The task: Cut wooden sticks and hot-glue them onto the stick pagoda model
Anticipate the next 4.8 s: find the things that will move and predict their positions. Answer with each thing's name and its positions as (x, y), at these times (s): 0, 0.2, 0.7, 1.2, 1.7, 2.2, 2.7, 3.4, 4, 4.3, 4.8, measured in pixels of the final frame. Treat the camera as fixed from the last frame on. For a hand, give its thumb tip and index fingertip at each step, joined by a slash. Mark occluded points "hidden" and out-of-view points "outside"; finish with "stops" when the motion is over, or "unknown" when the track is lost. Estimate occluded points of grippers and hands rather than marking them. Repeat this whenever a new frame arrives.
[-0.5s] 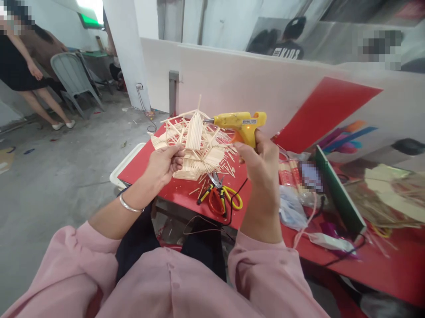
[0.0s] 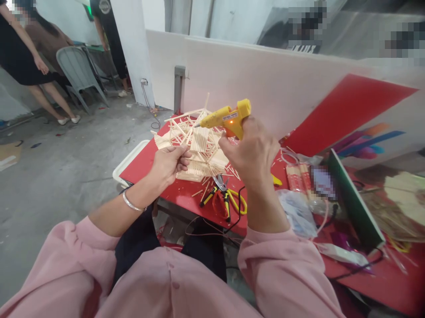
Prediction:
yellow hot glue gun: (230, 118) (225, 117) (222, 116) (224, 114) (226, 117) (225, 117) (225, 124) (220, 130) (219, 129) (216, 130) (224, 130)
right hand: (225, 133)/(236, 122) (224, 132)/(234, 119) (224, 130)/(233, 116) (225, 130)/(232, 116) (229, 132)/(234, 118) (230, 133)/(233, 118) (229, 139)/(232, 126) (226, 143)/(230, 129) (226, 142)/(228, 126) (226, 141)/(225, 126) (231, 144)/(233, 128)

